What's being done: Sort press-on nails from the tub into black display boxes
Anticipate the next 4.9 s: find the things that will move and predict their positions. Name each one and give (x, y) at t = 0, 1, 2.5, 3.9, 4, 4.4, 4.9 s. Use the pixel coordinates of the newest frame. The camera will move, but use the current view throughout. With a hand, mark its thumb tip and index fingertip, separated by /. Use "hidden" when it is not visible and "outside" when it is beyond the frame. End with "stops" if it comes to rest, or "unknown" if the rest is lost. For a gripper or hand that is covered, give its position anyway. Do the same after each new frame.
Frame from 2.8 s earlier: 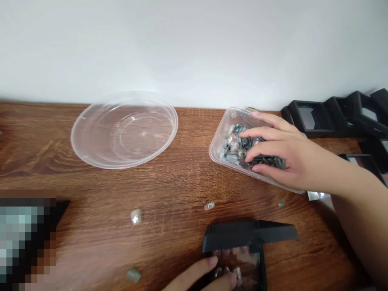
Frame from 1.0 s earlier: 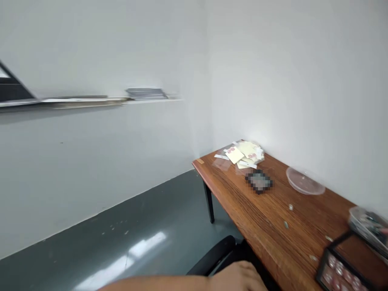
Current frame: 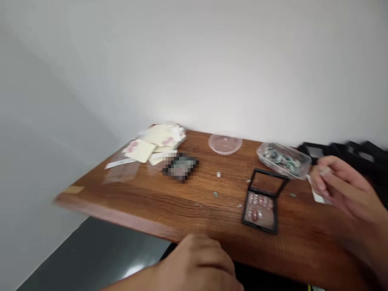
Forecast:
long glittery pink press-on nail: hidden hidden hidden (297, 146) (299, 148) (299, 157) (276, 187)
left hand: (232, 289)/(248, 283) (249, 184)/(253, 186) (248, 197)/(258, 202) (246, 201)/(258, 203) (246, 201)/(258, 203) (247, 199)/(258, 202) (247, 188)/(254, 183)
right hand: (320, 172)/(318, 173) (307, 158)/(306, 159) (279, 169)/(270, 167) (296, 154)/(293, 137) (298, 156)/(294, 139) (296, 171)/(291, 150) (279, 208)/(266, 181)

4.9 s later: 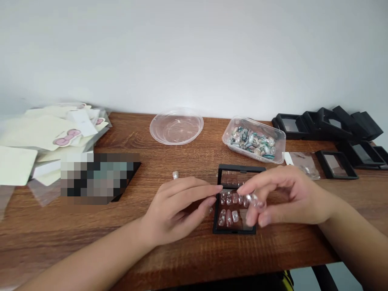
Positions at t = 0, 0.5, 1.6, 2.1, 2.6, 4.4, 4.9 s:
long glittery pink press-on nail: (253, 200) (236, 230) hidden hidden hidden (227, 227) (225, 232)
glittery pink press-on nail: hidden hidden hidden (244, 220) (247, 212) hidden hidden
left hand: (213, 199)/(222, 191) (225, 224)/(225, 217) (207, 227)/(224, 220) (215, 222)/(228, 217) (217, 223)/(228, 219) (210, 242)/(226, 244) (213, 237)/(225, 248)
right hand: (260, 233)/(237, 197) (235, 260)/(210, 233) (252, 207)/(254, 213) (249, 218)/(263, 227) (249, 217)/(253, 214) (257, 214)/(256, 221) (252, 214)/(256, 223)

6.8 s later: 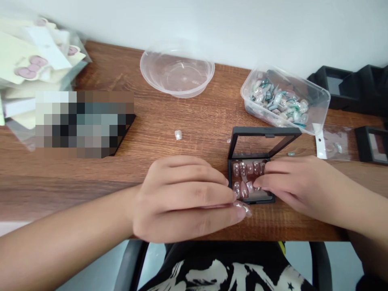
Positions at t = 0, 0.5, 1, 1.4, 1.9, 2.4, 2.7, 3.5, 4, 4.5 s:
long glittery pink press-on nail: (244, 209) (245, 214) (245, 219) (241, 223) (264, 206) (285, 190) (270, 187) (265, 184) stops
right hand: (270, 182)/(257, 187) (253, 245)/(250, 207) (242, 246)/(243, 210) (244, 230)/(232, 214) (245, 226)/(230, 221) (292, 197)/(282, 196) (277, 188)/(275, 192) (273, 189)/(268, 181) (287, 172)/(287, 173) (287, 146)/(289, 124)

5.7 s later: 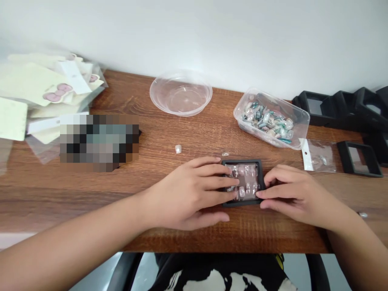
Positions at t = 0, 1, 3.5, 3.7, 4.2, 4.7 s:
black display box with pink nails: (243, 182) (248, 180) (257, 195) (258, 189) (248, 186) (247, 186)
left hand: (229, 214)/(238, 198) (238, 215)/(246, 198) (229, 216)/(252, 235) (237, 199)/(254, 214) (234, 195)/(245, 175) (240, 196)/(244, 193)
right hand: (262, 203)/(257, 200) (267, 201)/(271, 201) (265, 210)/(266, 198) (265, 207)/(268, 185) (259, 197)/(262, 186) (256, 206)/(258, 189)

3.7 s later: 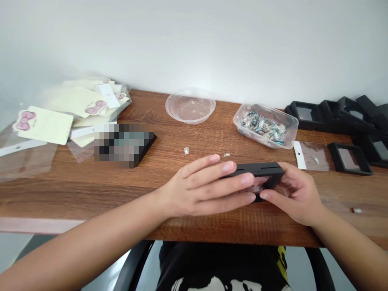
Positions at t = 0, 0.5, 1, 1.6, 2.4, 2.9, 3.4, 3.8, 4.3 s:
black display box with pink nails: (253, 179) (245, 178) (244, 178) (235, 181) (228, 172) (125, 186) (105, 183) (107, 182) (107, 178)
left hand: (235, 188)/(249, 198) (233, 184)/(241, 167) (238, 184)/(241, 182) (240, 185)/(237, 182) (232, 183)/(224, 166) (121, 183)/(125, 168) (96, 181)/(79, 165) (126, 201)/(124, 170) (123, 198)/(120, 168)
right hand: (259, 194)/(260, 174) (254, 187)/(256, 177) (251, 193)/(253, 179) (250, 204)/(248, 188) (262, 195)/(255, 182) (263, 193)/(257, 183) (262, 190)/(255, 181) (263, 197)/(256, 190) (269, 203)/(260, 197)

